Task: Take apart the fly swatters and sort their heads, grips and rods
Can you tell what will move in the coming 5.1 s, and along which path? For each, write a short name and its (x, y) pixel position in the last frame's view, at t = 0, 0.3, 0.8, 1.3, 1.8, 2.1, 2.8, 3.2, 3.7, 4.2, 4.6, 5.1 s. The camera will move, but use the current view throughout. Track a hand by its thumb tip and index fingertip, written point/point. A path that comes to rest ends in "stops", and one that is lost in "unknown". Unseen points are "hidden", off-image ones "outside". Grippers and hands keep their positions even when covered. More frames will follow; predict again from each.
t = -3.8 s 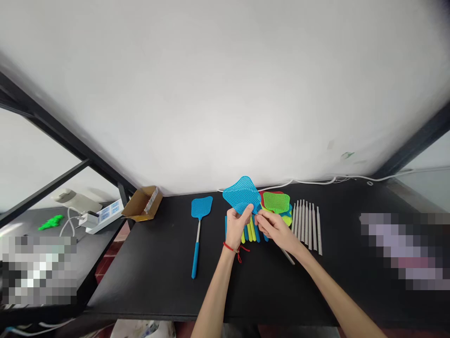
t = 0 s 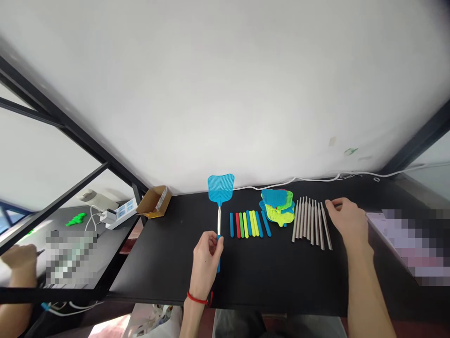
telescopic metal rod: (326, 225) (334, 217) stops
blue swatter head: (221, 188) (265, 180) (280, 179) (282, 178) (314, 166) (294, 168) (264, 181) (253, 185) (242, 190) (241, 195) (240, 195) (236, 194)
telescopic metal rod: (219, 221) (251, 216) (263, 209) (267, 209) (284, 206) (275, 213) (267, 226) (266, 230) (269, 236) (268, 237) stops
blue swatter grip: (218, 253) (244, 237) (252, 227) (258, 229) (237, 242) (220, 218) (227, 225) stops
left hand: (222, 239)/(219, 243) (250, 234)/(246, 235) (262, 222)/(260, 226) (265, 223)/(267, 235) (245, 228)/(249, 243) (223, 217)/(226, 220) (225, 217)/(226, 217) (222, 215)/(223, 215) (248, 202)/(245, 211) (251, 207)/(244, 217) (248, 206)/(246, 218) (242, 203)/(239, 214)
right hand: (328, 201)/(330, 206) (267, 213)/(261, 209) (259, 205)/(260, 216) (264, 204)/(266, 217) (289, 189)/(288, 203) (276, 195)/(278, 209) (261, 208)/(267, 221) (256, 212)/(266, 226) (254, 213)/(261, 227) (253, 214)/(254, 225) (251, 215)/(258, 227) (248, 215)/(255, 228)

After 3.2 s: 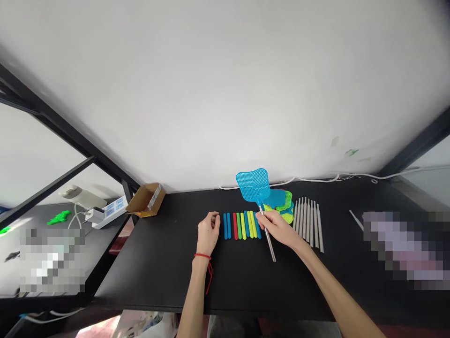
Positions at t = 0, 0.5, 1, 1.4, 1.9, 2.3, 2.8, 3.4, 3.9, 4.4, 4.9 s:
telescopic metal rod: (357, 221) (357, 221) (357, 221) (357, 221) (357, 221) (357, 221) (357, 221) (357, 221) (357, 221) (357, 221) (364, 243)
blue swatter head: (253, 185) (241, 190) (239, 195) (238, 195) (234, 194) (219, 188) (255, 192) (274, 198) stops
telescopic metal rod: (267, 234) (269, 240) (267, 240) (264, 242) (263, 241) (270, 244) (303, 236) (329, 229) (325, 228) (321, 229) (321, 233)
left hand: (219, 216)/(220, 216) (248, 203)/(244, 212) (251, 208)/(243, 218) (248, 208)/(245, 219) (241, 204)/(237, 216) (224, 198)/(225, 209) (263, 202)/(258, 214) (278, 202)/(274, 218) (250, 194)/(252, 211) (214, 220)/(215, 236) (215, 221)/(217, 234)
right hand: (256, 213)/(266, 229) (254, 214)/(261, 229) (253, 215)/(254, 227) (251, 217)/(258, 229) (248, 217)/(255, 231) (256, 215)/(261, 229) unknown

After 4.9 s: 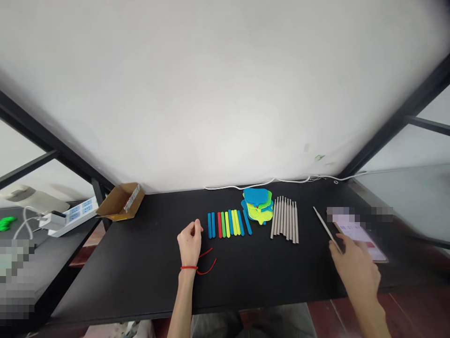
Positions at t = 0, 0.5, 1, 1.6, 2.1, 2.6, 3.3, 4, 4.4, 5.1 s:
telescopic metal rod: (327, 229) (302, 223) (300, 222) (303, 222) (314, 223) (290, 202) (255, 197) (254, 202) (256, 203) (252, 196)
blue swatter grip: (210, 225) (210, 225) (210, 225) (210, 225) (210, 225) (210, 225) (208, 223) (203, 216) (219, 205) (228, 213)
left hand: (200, 221)/(202, 235) (200, 222)/(201, 235) (201, 222)/(202, 236) (206, 225)/(203, 234) (208, 225)/(205, 233) (210, 226)/(207, 233) (208, 225)/(206, 230) (205, 218)/(204, 224) (218, 203)/(223, 212) (228, 213)/(230, 216)
right hand: (333, 240)/(339, 236) (305, 235)/(305, 233) (305, 234)/(306, 231) (303, 234)/(305, 232) (311, 227)/(318, 229) (297, 209)/(298, 208) (258, 193)/(255, 198) (252, 196)/(251, 205) (255, 195)/(253, 202) (255, 196)/(249, 198)

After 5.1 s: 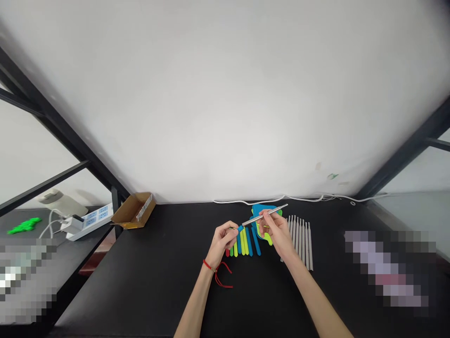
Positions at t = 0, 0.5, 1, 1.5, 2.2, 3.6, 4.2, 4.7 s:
telescopic metal rod: (265, 215) (264, 216) (258, 222) (258, 223) (261, 220) (284, 204) (281, 206) (267, 212)
blue swatter head: (264, 210) (264, 210) (264, 210) (264, 210) (264, 210) (267, 212) (266, 210) (239, 194)
blue swatter grip: (238, 230) (239, 233) (240, 235) (242, 235) (244, 234) (282, 236) (284, 238) (284, 245)
left hand: (238, 229)/(239, 233) (240, 232)/(237, 236) (242, 233)/(238, 239) (244, 233)/(238, 240) (246, 233)/(241, 239) (268, 221)/(263, 220) (260, 210)/(259, 213) (236, 211)/(234, 210)
right hand: (265, 213)/(260, 215) (262, 216)/(258, 219) (248, 230)/(245, 232) (251, 226)/(248, 230) (253, 226)/(250, 230) (284, 205)/(281, 218) (280, 207)/(278, 220) (268, 214)/(268, 227)

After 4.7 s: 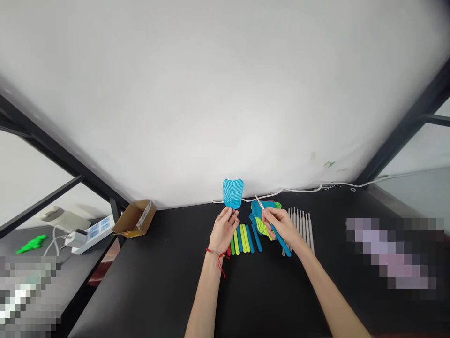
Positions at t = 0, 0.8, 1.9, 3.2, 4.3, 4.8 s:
telescopic metal rod: (263, 208) (244, 223) (244, 224) (245, 229) (241, 226) (239, 226)
blue swatter head: (233, 193) (218, 210) (221, 203) (223, 205) (213, 203) (217, 203)
blue swatter grip: (281, 240) (273, 248) (275, 252) (273, 259) (261, 247) (262, 252)
left hand: (232, 210)/(231, 209) (230, 214)/(227, 213) (234, 216)/(232, 218) (234, 217)/(234, 223) (228, 214)/(229, 216) (231, 215)/(232, 217)
right hand: (264, 211)/(265, 223) (248, 225)/(242, 232) (247, 225)/(248, 237) (245, 226)/(248, 239) (244, 223)/(242, 238) (242, 228)/(240, 237)

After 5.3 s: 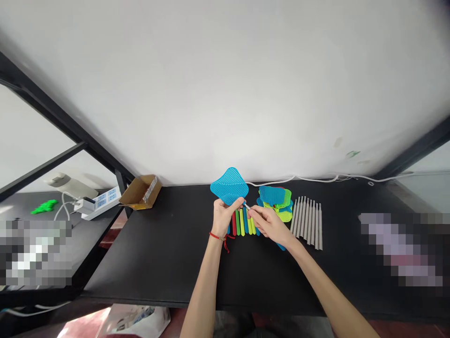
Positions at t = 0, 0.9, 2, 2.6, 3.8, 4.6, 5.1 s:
blue swatter head: (230, 186) (228, 186) (209, 185) (207, 186) (204, 184) (224, 186) (232, 189)
blue swatter grip: (274, 238) (275, 241) (307, 241) (311, 242) (315, 241) (299, 240) (296, 242)
left hand: (243, 199)/(242, 205) (247, 202)/(243, 203) (227, 194)/(225, 195) (224, 194)/(221, 194) (223, 192)/(221, 191) (240, 194)/(243, 196) (246, 197)/(251, 202)
right hand: (251, 210)/(252, 221) (250, 210)/(254, 222) (270, 219)/(277, 231) (273, 221)/(282, 231) (281, 221)/(289, 235) (268, 215)/(274, 228) (265, 214)/(270, 228)

